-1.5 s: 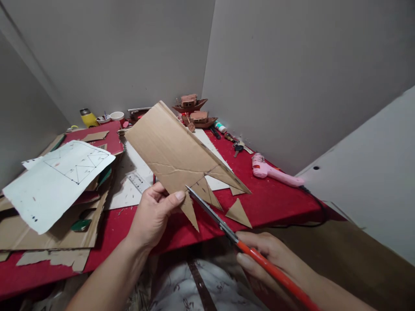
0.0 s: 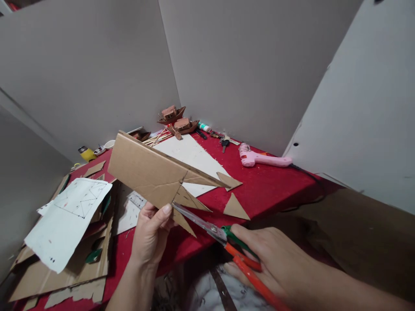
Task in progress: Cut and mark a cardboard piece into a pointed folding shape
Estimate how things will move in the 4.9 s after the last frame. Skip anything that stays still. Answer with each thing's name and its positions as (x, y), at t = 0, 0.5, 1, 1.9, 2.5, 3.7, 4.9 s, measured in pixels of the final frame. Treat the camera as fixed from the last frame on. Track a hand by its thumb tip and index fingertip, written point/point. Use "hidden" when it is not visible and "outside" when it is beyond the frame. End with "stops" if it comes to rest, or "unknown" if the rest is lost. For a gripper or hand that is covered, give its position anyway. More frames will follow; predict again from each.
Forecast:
brown cardboard piece with three points: (156, 175) (158, 177) (160, 183) (173, 174) (181, 202) (191, 181) (184, 186)
scissors with orange and green handles: (222, 236) (220, 238) (224, 239) (235, 230) (222, 230) (250, 178) (227, 179)
left hand: (171, 206)/(167, 199) (171, 209)/(164, 200) (168, 207)/(163, 204) (176, 218)/(160, 199) (166, 212)/(168, 202) (190, 215)/(205, 199) (175, 201)/(181, 194)
right hand: (224, 261)/(245, 259) (221, 259)/(242, 261) (227, 262)/(248, 262) (236, 260)/(263, 256) (225, 251)/(246, 246) (217, 216)/(212, 205) (202, 205)/(205, 202)

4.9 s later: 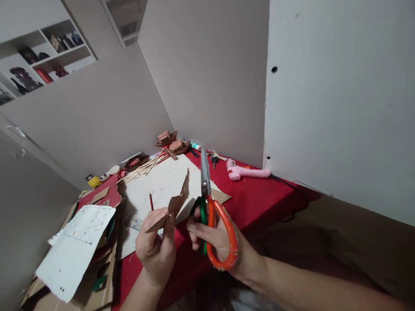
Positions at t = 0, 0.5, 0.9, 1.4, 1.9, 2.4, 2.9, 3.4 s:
brown cardboard piece with three points: (176, 206) (172, 200) (179, 201) (187, 205) (188, 191) (191, 190) (192, 190) (177, 208)
scissors with orange and green handles: (207, 197) (214, 191) (209, 191) (220, 181) (229, 174) (232, 187) (263, 204) (293, 192)
left hand: (168, 220)/(170, 213) (172, 232)/(185, 217) (177, 232)/(189, 217) (175, 221)/(173, 198) (181, 211)/(200, 231) (178, 199)/(175, 201) (186, 181)/(181, 178) (166, 198)/(168, 187)
right hand: (188, 221)/(193, 218) (185, 223)/(184, 214) (188, 222)/(186, 215) (193, 205)/(198, 201) (197, 195)/(206, 193) (207, 205)/(214, 207) (239, 223)/(241, 225) (269, 211)/(268, 218)

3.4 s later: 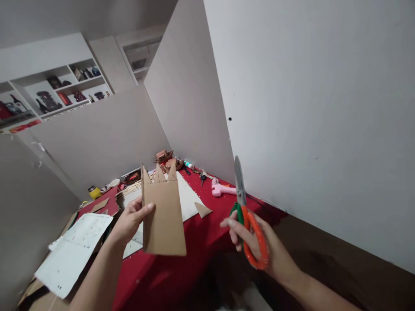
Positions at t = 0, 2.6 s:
brown cardboard piece with three points: (163, 213) (119, 200)
left hand: (155, 205)/(158, 198) (129, 202)/(133, 198)

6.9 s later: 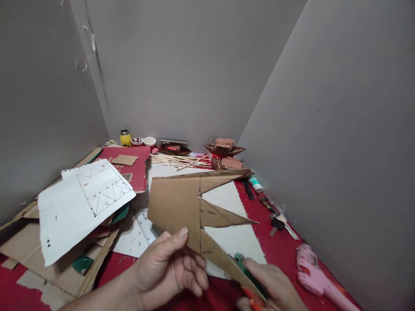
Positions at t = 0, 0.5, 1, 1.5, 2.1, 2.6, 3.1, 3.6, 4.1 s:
brown cardboard piece with three points: (188, 210) (207, 230) (213, 251) (199, 252) (184, 265) (172, 273) (174, 271) (175, 271) (179, 273)
scissors with orange and green handles: (236, 273) (231, 269) (237, 230) (238, 242) (231, 244) (229, 247) (233, 247) stops
left hand: (190, 232)/(206, 254) (198, 249)/(182, 203) (187, 217)/(176, 210) (198, 221)/(195, 218) (190, 232)/(194, 223) (188, 228)/(191, 225) (187, 225)/(193, 222) (189, 226)/(194, 221) (191, 225)/(192, 217)

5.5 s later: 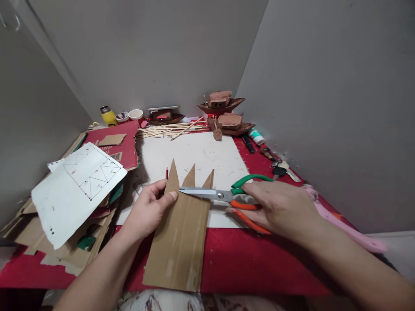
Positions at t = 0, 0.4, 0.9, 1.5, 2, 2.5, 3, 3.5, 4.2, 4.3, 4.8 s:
brown cardboard piece with three points: (181, 232) (171, 248) (167, 260) (170, 262) (167, 264) (179, 233) (169, 183) (189, 169) (198, 171) (198, 176) (194, 178)
scissors with orange and green handles: (229, 197) (240, 190) (247, 200) (249, 196) (248, 200) (259, 172) (230, 170) (232, 167) stops
red pencil: (167, 174) (167, 174) (167, 174) (167, 174) (167, 174) hidden hidden hidden (160, 174) (159, 174) (202, 184)
left hand: (183, 192)/(186, 186) (181, 201)/(188, 197) (184, 207)/(193, 206) (184, 205)/(194, 200) (185, 207)/(194, 205) (173, 193)/(176, 192) (160, 210)/(179, 215) (174, 201)/(187, 196) (159, 185)/(159, 180) (156, 185)/(159, 180) (199, 205)/(196, 206)
right hand: (231, 205)/(250, 202) (245, 200)/(260, 189) (251, 213)/(269, 202) (252, 206)/(269, 197) (254, 206)/(271, 203) (244, 185)/(261, 189) (228, 173)/(236, 177) (212, 179)/(211, 189) (213, 179)/(211, 159) (213, 180)/(209, 163) (203, 195)/(194, 189)

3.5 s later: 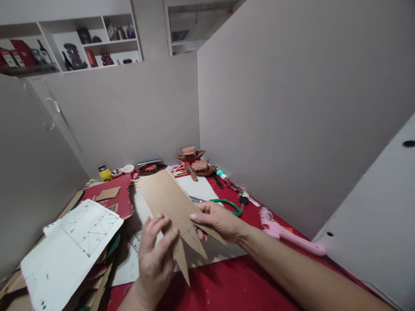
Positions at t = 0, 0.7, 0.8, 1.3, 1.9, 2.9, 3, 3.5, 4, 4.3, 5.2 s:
brown cardboard piece with three points: (174, 209) (185, 212) (185, 217) (182, 219) (182, 232) (186, 238) (186, 238) (186, 238) (186, 239) (185, 241) (186, 236)
red pencil: hidden (154, 220) (153, 221) (190, 224) (195, 230) (203, 220) (206, 214) (208, 217) (205, 230) (206, 235) (212, 231)
clear plastic ruler: (136, 244) (136, 244) (136, 244) (136, 244) (156, 262) (165, 239) (169, 231) (171, 234) (174, 237) (175, 240) (179, 229)
left hand: (166, 239)/(175, 231) (154, 232)/(154, 227) (151, 232)/(154, 227) (187, 241)/(186, 243) (157, 260)/(152, 233) (168, 233)/(161, 238) (170, 228)/(163, 231) (172, 230)/(164, 215) (174, 231)/(160, 215) (175, 233)/(159, 217) (179, 226)/(172, 217)
right hand: (188, 214)/(193, 224) (197, 218)/(194, 201) (198, 219)/(192, 204) (192, 234)/(184, 229) (190, 246)/(188, 229) (198, 222)/(196, 223) (200, 216)/(198, 216) (198, 216)/(199, 216) (195, 229)/(193, 227) (195, 232)/(194, 231) (193, 224)/(193, 228)

